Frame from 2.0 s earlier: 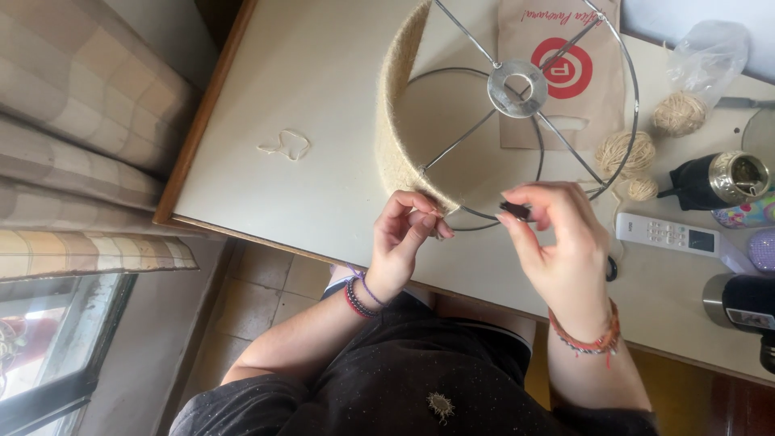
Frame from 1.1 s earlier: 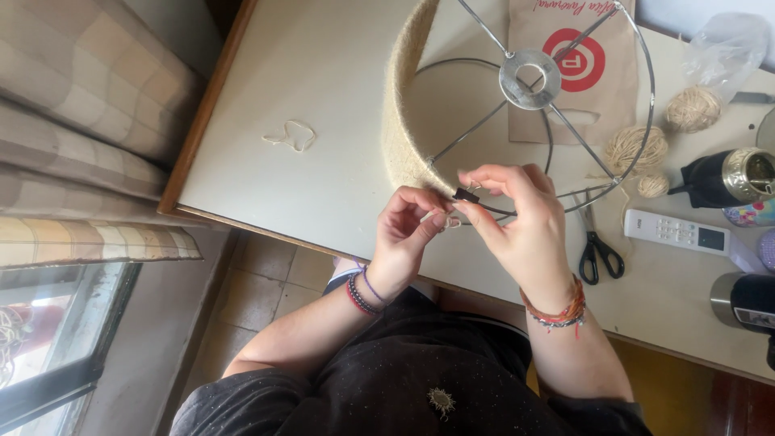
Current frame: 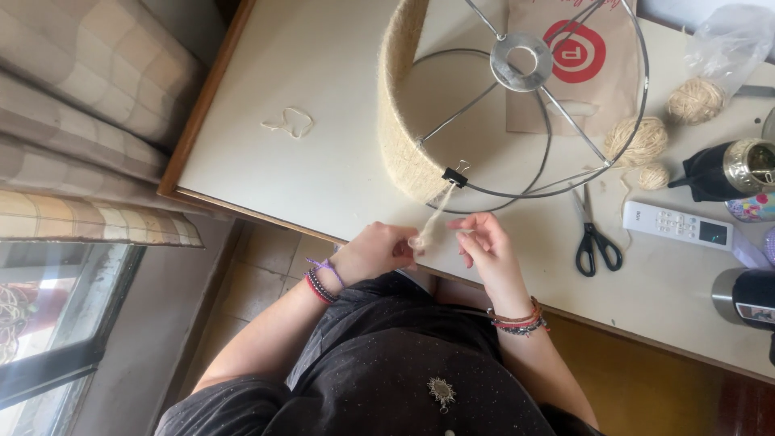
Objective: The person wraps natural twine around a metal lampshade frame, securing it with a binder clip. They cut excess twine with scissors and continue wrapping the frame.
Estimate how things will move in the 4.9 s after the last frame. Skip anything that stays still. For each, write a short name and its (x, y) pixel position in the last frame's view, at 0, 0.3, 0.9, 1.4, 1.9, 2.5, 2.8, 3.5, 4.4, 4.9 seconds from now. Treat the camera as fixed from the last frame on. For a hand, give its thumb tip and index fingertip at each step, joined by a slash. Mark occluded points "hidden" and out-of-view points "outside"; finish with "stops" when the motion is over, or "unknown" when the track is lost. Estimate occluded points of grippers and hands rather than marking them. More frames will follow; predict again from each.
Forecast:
twine-wrapped metal lampshade frame: (509, 85) (509, 85) (509, 85) (509, 85) (509, 85) (510, 85) (512, 77) (534, 89) (526, 94) (519, 92)
black binder clip: (454, 177) (454, 177) (454, 177) (454, 177) (572, 189) (546, 240) stops
left hand: (412, 264)/(414, 257) (418, 256)/(422, 250) (406, 194)/(413, 223) (450, 210)/(466, 205) (436, 200)/(445, 219) (441, 213)/(446, 232) (444, 172)/(452, 195) (465, 213)/(471, 231) (416, 250)/(406, 244) (501, 197)/(486, 183)
right hand: (461, 234)/(462, 227) (445, 253)/(432, 249) (571, 250)/(563, 249) (465, 191)/(485, 153) (592, 187)/(595, 176) (453, 220)/(453, 200) (448, 212)/(444, 205) (484, 206)/(485, 207) (482, 236)/(480, 228) (502, 202)/(500, 170)

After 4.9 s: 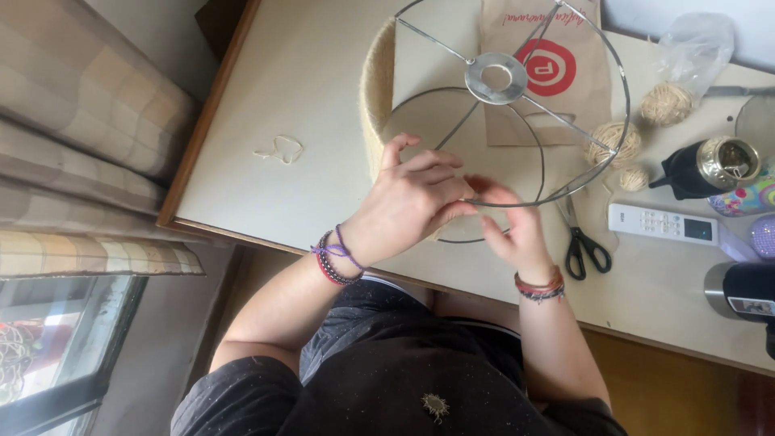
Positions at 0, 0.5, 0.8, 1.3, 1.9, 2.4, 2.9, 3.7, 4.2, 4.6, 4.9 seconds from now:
black-handled scissors: (579, 239) (579, 239) (579, 239) (579, 239) (578, 232) (577, 239) (574, 254) (513, 248) (489, 277) (474, 277) (474, 271)
left hand: (476, 209)/(462, 196) (476, 207)/(458, 197) (471, 192)/(464, 200) (491, 198)/(482, 201) (472, 199)/(477, 204) (482, 193)/(481, 203) (496, 193)/(487, 200) (498, 194)/(481, 204) (445, 262)/(460, 248) (439, 264)/(448, 253) (440, 251)/(445, 243)
right hand: (483, 213)/(478, 183) (526, 221)/(473, 173) (527, 202)/(499, 153) (522, 202)/(491, 167) (578, 241)/(587, 226) (577, 267)/(605, 243) (591, 279)/(595, 255) (525, 264)/(529, 250) (492, 302)/(489, 277) (477, 308)/(475, 286) (477, 308)/(472, 285)

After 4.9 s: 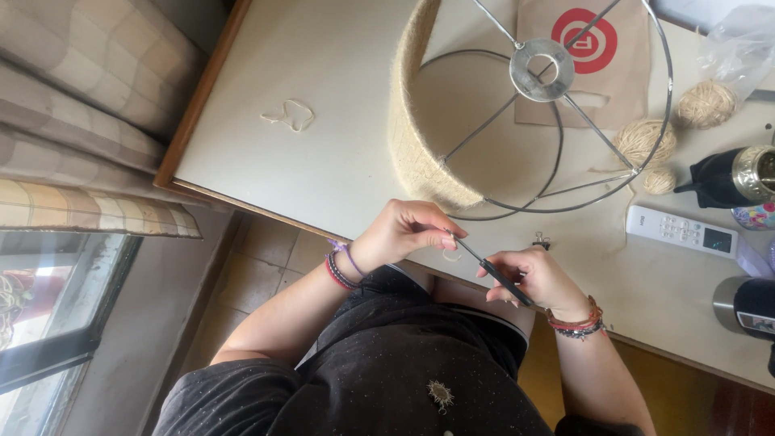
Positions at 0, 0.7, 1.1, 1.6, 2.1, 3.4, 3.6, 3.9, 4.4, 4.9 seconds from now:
twine-wrapped metal lampshade frame: (528, 92) (528, 92) (528, 92) (528, 92) (528, 92) (528, 92) (528, 92) (528, 92) (528, 92) (480, 52)
black binder clip: (541, 243) (541, 243) (541, 243) (541, 243) (541, 243) (541, 243) (538, 246) (541, 251) (495, 207) (435, 142)
black-handled scissors: (489, 266) (472, 261) (495, 261) (576, 239) (591, 239) stops
short twine offcut: hidden hidden (424, 250) (414, 262) (435, 273) (311, 131) stops
left hand: (455, 241)/(460, 233) (462, 253)/(462, 246) (453, 245)/(456, 237) (442, 248)/(450, 243) (474, 263)/(479, 259) (474, 254)/(495, 227) (477, 253)/(496, 231) (477, 252)/(498, 233) (470, 247)/(493, 231) (434, 206)/(447, 203)
right hand: (484, 302)/(481, 278) (459, 299)/(461, 266) (483, 292)/(490, 267) (584, 265)/(597, 249) (465, 247)/(457, 230) (568, 240)/(567, 231) (548, 246)/(552, 235) (546, 248)/(551, 247) (503, 211)/(512, 212) (427, 152)/(450, 135)

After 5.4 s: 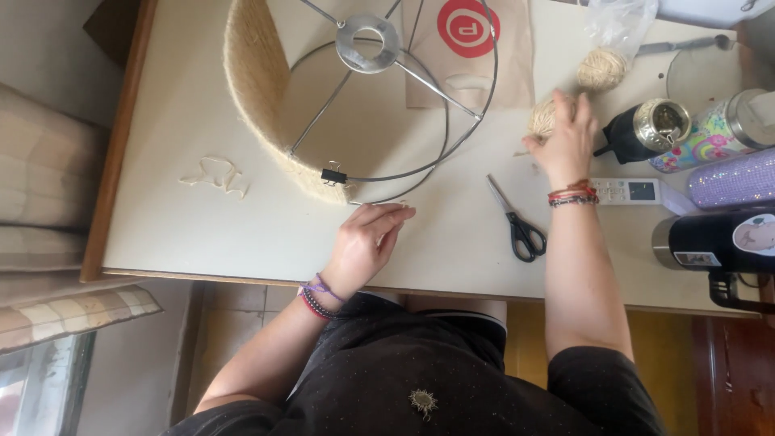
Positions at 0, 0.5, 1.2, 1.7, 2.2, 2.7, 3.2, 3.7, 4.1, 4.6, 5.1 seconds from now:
ball of twine: (602, 69) (602, 69) (594, 71) (502, 193) (500, 202) (485, 244) (505, 77) (514, 138) (480, 188) (456, 174) (466, 180)
left hand: (399, 220)/(412, 214) (405, 221)/(418, 210) (406, 219)/(419, 206) (411, 227)/(416, 215) (398, 243)/(402, 232) (460, 278)/(450, 210) (389, 169)/(406, 147) (414, 146)/(428, 140) (402, 185)/(417, 179) (414, 205)/(426, 207) (394, 215)/(409, 220)
right hand: (528, 142)/(558, 91) (523, 136)/(556, 100) (579, 91)/(596, 57) (510, 203)/(523, 161) (487, 217)/(505, 171) (482, 276)/(472, 212) (493, 92)/(542, 16) (491, 161)/(537, 90) (469, 207)/(488, 158) (464, 217)/(480, 185) (448, 198)/(479, 157)

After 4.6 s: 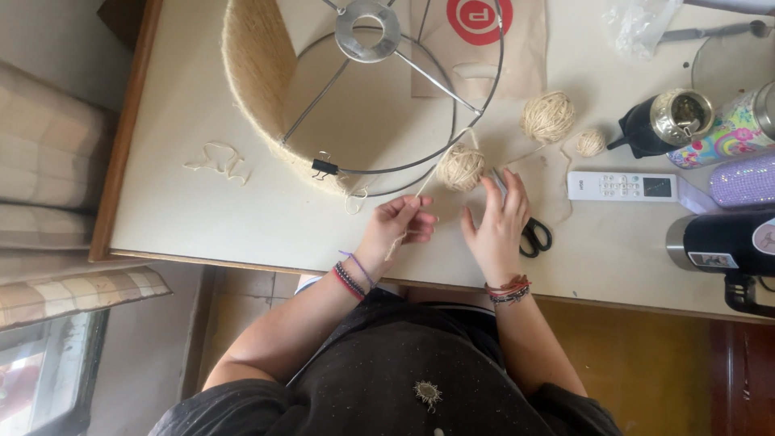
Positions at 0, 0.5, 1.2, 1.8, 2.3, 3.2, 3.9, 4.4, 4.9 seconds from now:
ball of twine: (460, 167) (471, 174) (493, 125) stops
left hand: (416, 199)/(429, 200) (396, 208)/(411, 213) (413, 225)/(422, 230) (394, 215)/(414, 221) (362, 221)/(357, 217) (340, 215)/(316, 186) (332, 208)/(318, 202) (334, 208)/(339, 204) (358, 216)/(360, 216)
right hand: (468, 211)/(484, 179) (452, 192)/(484, 150) (399, 264)/(383, 262) (386, 271)/(381, 266) (436, 233)/(436, 232) (344, 213)/(344, 212) (350, 213)/(348, 215) (367, 205)/(366, 213) (378, 197)/(373, 202)

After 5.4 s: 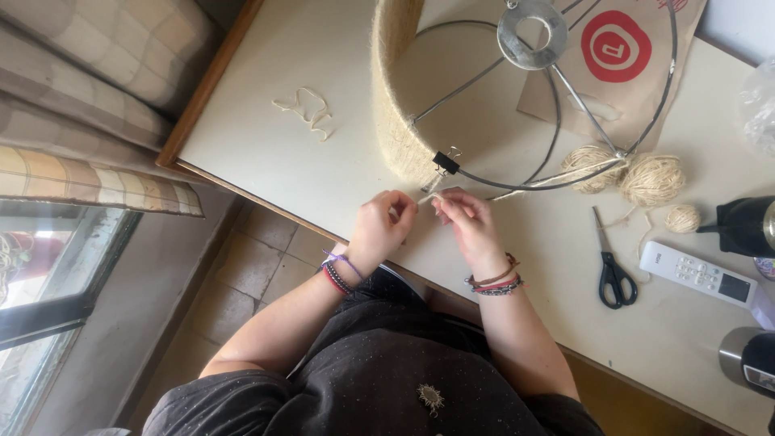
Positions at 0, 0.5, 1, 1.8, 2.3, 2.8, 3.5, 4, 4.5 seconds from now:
left hand: (411, 205)/(411, 210) (420, 219)/(422, 221) (425, 210)/(427, 225) (445, 230)/(440, 229) (434, 215)/(431, 214) (429, 214)/(430, 211) (431, 214)/(430, 213) (426, 212)/(424, 213) (424, 212)/(422, 214)
right hand: (442, 201)/(437, 202) (434, 215)/(430, 210) (437, 216)/(436, 216) (441, 217)/(440, 217) (445, 210)/(442, 207) (443, 213)/(441, 214) (443, 215)/(443, 212) (438, 212)/(436, 209) (435, 212)/(435, 207)

